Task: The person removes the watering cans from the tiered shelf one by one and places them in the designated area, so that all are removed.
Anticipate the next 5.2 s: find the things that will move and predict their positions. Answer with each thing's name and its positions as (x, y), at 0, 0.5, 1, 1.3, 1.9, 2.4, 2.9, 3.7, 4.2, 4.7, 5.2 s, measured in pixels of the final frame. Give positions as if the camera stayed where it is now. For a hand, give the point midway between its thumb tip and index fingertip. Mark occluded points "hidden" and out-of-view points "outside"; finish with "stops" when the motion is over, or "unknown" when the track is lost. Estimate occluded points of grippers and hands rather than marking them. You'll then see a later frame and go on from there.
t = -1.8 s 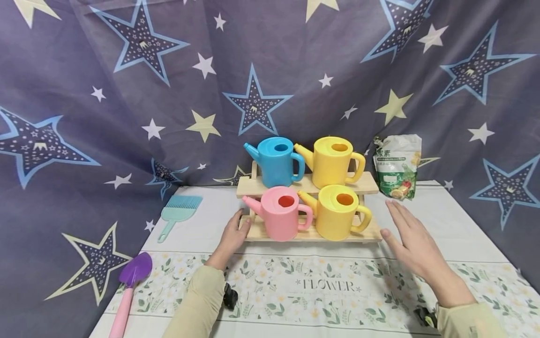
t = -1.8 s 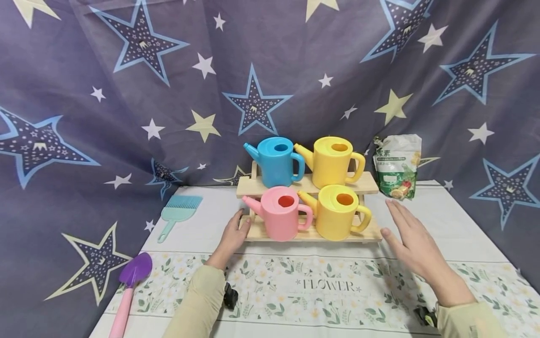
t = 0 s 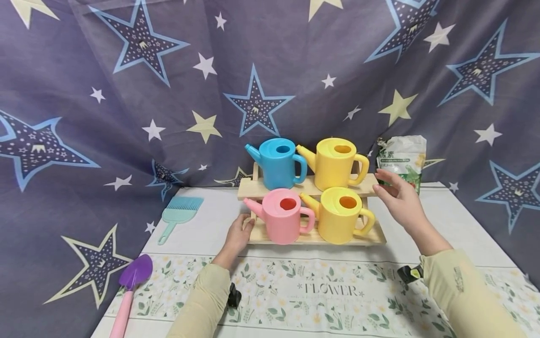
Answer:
yellow watering can: (335, 163) (335, 163) (335, 163) (334, 164) (340, 162) (352, 161) (370, 161) (408, 168) (420, 176) (416, 189) (403, 199)
right hand: (369, 176) (362, 169) (357, 170) (356, 167) (359, 173) (370, 172) (389, 174) (428, 186) (441, 195) (433, 207) (419, 213)

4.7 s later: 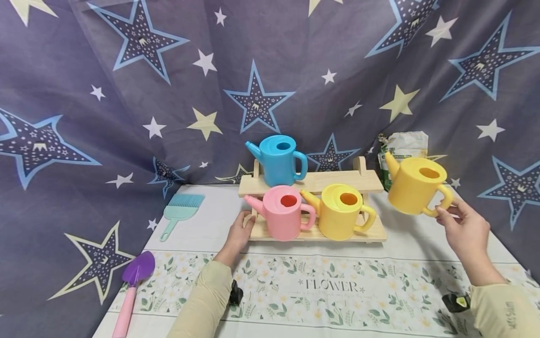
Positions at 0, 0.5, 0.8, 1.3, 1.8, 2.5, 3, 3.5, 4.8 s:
yellow watering can: (417, 186) (404, 196) (397, 198) (393, 196) (387, 194) stops
right hand: (434, 203) (420, 210) (412, 211) (405, 212) (415, 204) (371, 177) (327, 170) (305, 164) (302, 162)

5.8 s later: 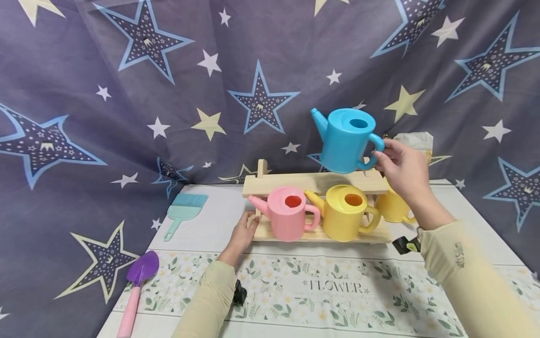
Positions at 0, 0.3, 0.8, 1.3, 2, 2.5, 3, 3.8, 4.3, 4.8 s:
blue watering can: (348, 141) (368, 143) (401, 154) (435, 169) (469, 187) (467, 197) (453, 201) (445, 204) stops
right hand: (370, 149) (395, 150) (433, 162) (472, 179) (509, 199) (502, 209) (487, 214) (473, 219) (480, 217) (452, 207)

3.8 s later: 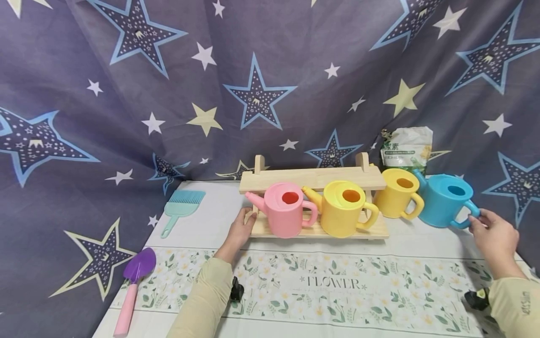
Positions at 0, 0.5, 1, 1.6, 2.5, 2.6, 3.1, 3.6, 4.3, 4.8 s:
yellow watering can: (343, 208) (343, 208) (343, 208) (343, 208) (343, 208) (343, 208) (345, 210) (361, 213) (392, 218) (415, 224)
right hand: (472, 215) (479, 213) (451, 204) (385, 216) (366, 213) (366, 213) (369, 216) (387, 220) (420, 230) (446, 238)

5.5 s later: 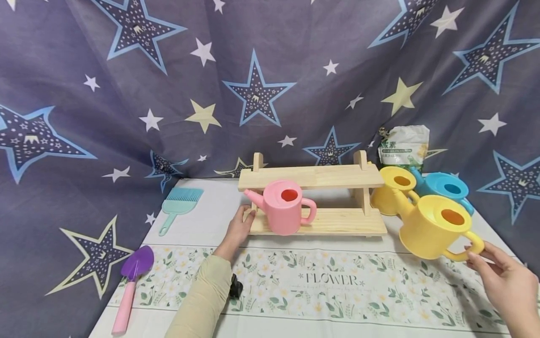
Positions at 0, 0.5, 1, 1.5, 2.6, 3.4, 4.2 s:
yellow watering can: (433, 227) (426, 230) (418, 233) stops
right hand: (468, 245) (458, 247) (449, 247) (443, 249) (427, 224) (360, 215) (315, 211)

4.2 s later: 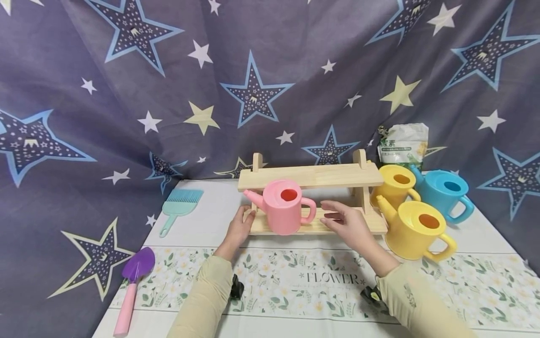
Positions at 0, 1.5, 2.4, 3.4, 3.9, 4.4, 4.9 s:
pink watering can: (284, 207) (302, 211) (372, 206) (466, 190) (481, 208) (492, 222) (481, 232)
right hand: (315, 211) (325, 217) (400, 218) (502, 208) unknown

